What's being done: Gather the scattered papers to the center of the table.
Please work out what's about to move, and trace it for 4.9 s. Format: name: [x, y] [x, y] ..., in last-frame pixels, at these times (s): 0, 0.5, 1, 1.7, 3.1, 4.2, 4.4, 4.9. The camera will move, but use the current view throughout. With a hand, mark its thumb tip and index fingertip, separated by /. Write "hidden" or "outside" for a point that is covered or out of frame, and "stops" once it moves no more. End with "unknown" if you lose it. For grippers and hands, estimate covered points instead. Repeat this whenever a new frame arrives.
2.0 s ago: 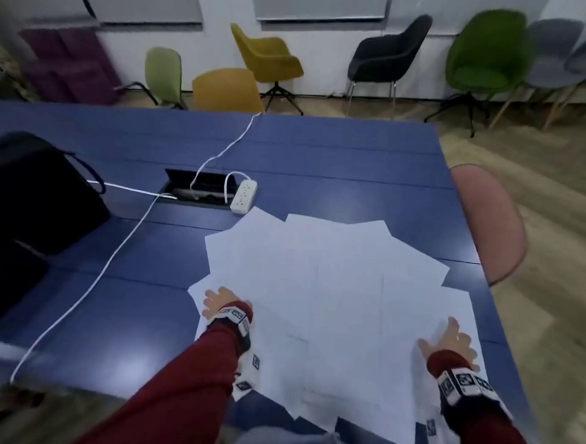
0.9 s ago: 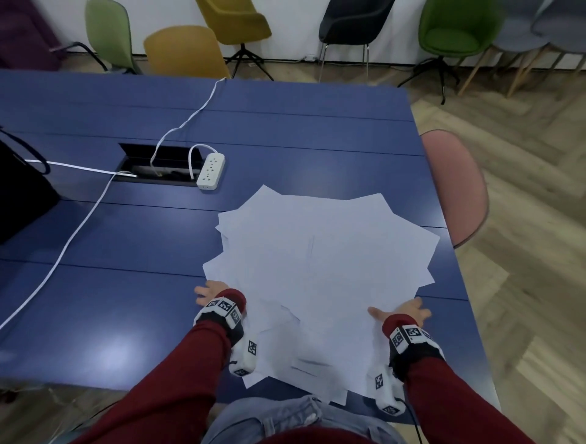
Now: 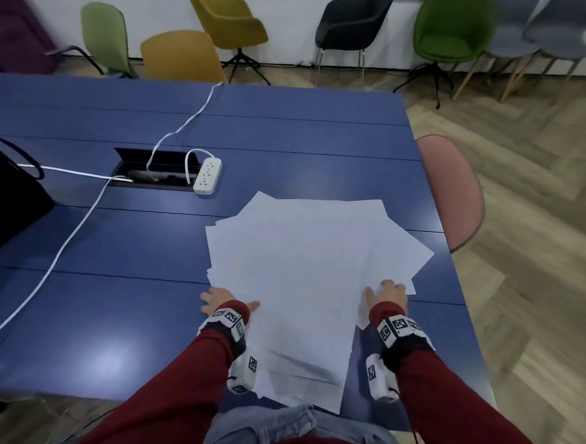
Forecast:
stack of white paper sheets: [307, 288] [305, 287] [301, 291] [292, 293] [297, 299] [284, 295] [282, 297] [258, 285]
left hand: [259, 302]/[214, 297] [254, 307]/[215, 295] [251, 308]/[235, 306] [237, 306]/[231, 304] [243, 310]/[238, 302] [240, 300]/[234, 293] [232, 305]/[236, 296] [199, 284]/[194, 280]
right hand: [365, 288]/[379, 288] [371, 299]/[383, 285] [365, 306]/[380, 300] [365, 323]/[373, 287] [356, 290]/[365, 296] [337, 287]/[352, 271] [323, 288]/[333, 272] [339, 289]/[344, 291]

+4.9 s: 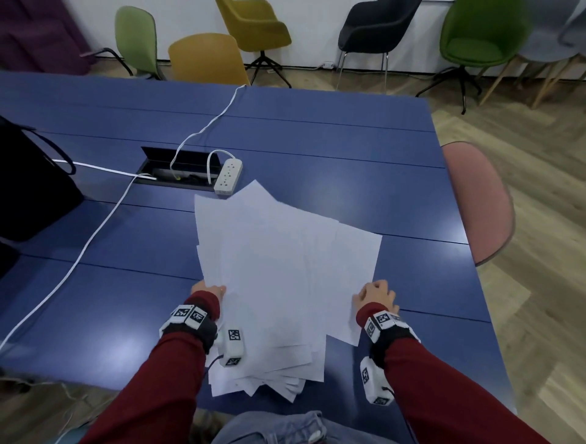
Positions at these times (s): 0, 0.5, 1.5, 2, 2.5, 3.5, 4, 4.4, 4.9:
stack of white paper sheets: [275, 288] [283, 301] [279, 304] [296, 276] [305, 293] [307, 298] [306, 296] [303, 293] [317, 284]
left hand: [217, 284]/[212, 280] [224, 303]/[229, 304] [223, 305]/[223, 302] [222, 302]/[213, 293] [248, 298]/[248, 292] [267, 297]/[257, 299] [264, 301]/[257, 294] [262, 300]/[244, 297] [276, 286]/[266, 278]
right hand: [357, 297]/[361, 300] [352, 304]/[356, 301] [354, 304]/[356, 300] [401, 282]/[410, 276] [356, 300]/[361, 294] [352, 314]/[371, 314] [351, 305]/[382, 303] [348, 286]/[390, 299] [354, 292]/[402, 302]

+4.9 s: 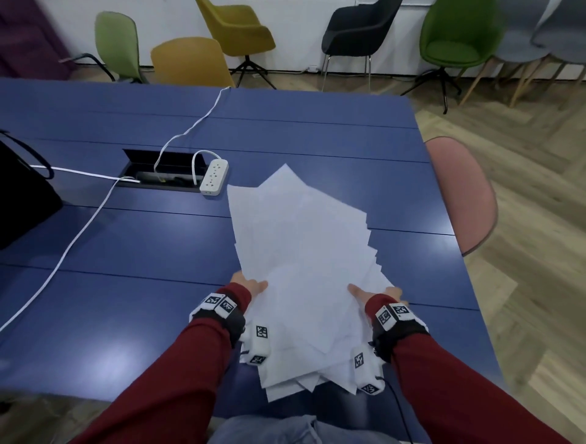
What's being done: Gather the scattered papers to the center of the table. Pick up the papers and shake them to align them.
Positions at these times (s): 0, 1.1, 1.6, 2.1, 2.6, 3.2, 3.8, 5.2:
stack of white paper sheets: [307, 279] [319, 153] [323, 139] [324, 171] [325, 164] [316, 170] [318, 182] [320, 169]
left hand: [265, 284]/[255, 276] [269, 208]/[252, 203] [281, 204]/[272, 196] [283, 219]/[274, 211] [292, 210]/[278, 203] [273, 211]/[264, 207] [277, 200]/[265, 205] [258, 178]/[242, 179]
right hand: [344, 286]/[392, 294] [362, 205]/[374, 198] [359, 198]/[369, 189] [355, 212]/[370, 195] [367, 189]/[387, 171] [375, 176]/[384, 171] [356, 208]/[372, 195] [352, 233]/[361, 233]

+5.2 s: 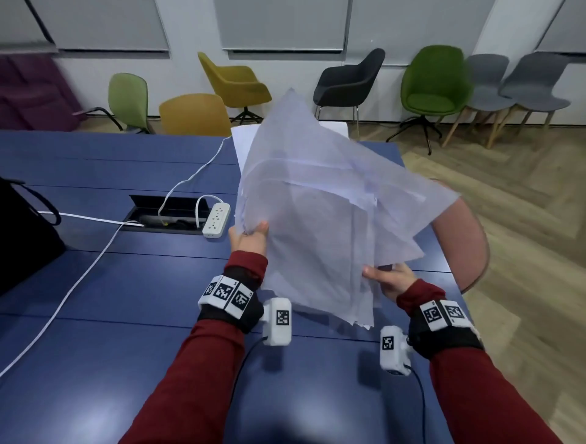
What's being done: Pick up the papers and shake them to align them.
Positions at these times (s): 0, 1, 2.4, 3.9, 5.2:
stack of white paper sheets: [320, 215] [322, 222] [322, 212] [314, 225] [314, 230]
left hand: [263, 224]/[247, 225] [273, 242]/[260, 244] [275, 203]/[270, 214] [290, 234]/[269, 239] [278, 243]/[272, 239]
right hand: [353, 275]/[362, 275] [350, 248]/[366, 272] [349, 248]/[372, 259] [337, 246]/[358, 227] [355, 281]/[373, 231]

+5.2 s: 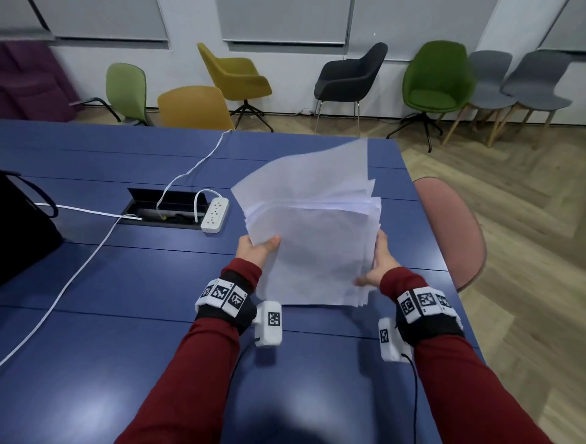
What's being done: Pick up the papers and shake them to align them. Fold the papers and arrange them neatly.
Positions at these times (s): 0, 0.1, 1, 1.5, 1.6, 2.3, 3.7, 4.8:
stack of white paper sheets: [313, 227] [319, 215] [321, 231] [326, 246] [326, 249] [322, 250] [310, 262] [321, 246]
left hand: [277, 240]/[271, 236] [277, 226]/[269, 219] [283, 202]/[285, 220] [284, 195]/[269, 203] [289, 202]/[267, 201] [281, 206]/[280, 223] [244, 228]/[246, 218] [265, 251]/[264, 248]
right hand: [353, 278]/[371, 229] [350, 254]/[370, 209] [346, 248]/[355, 244] [349, 235]/[362, 226] [355, 227]/[364, 227] [351, 221]/[370, 207] [369, 243]/[375, 246] [379, 242]/[386, 245]

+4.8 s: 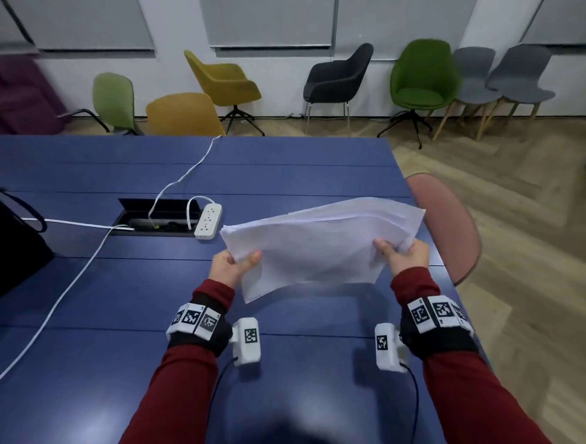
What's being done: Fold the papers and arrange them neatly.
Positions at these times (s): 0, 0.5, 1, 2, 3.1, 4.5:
stack of white paper sheets: [316, 247] [297, 251] [298, 250] [312, 281] [312, 288] [318, 278]
left hand: [259, 255]/[258, 253] [235, 249]/[235, 251] [238, 254]/[239, 255] [269, 270]/[264, 266] [261, 258]/[259, 269] [279, 277]/[269, 272]
right hand: [374, 241]/[381, 244] [368, 275]/[369, 280] [375, 276]/[382, 275] [353, 280]/[360, 273] [381, 242]/[386, 248] [362, 265]/[360, 261]

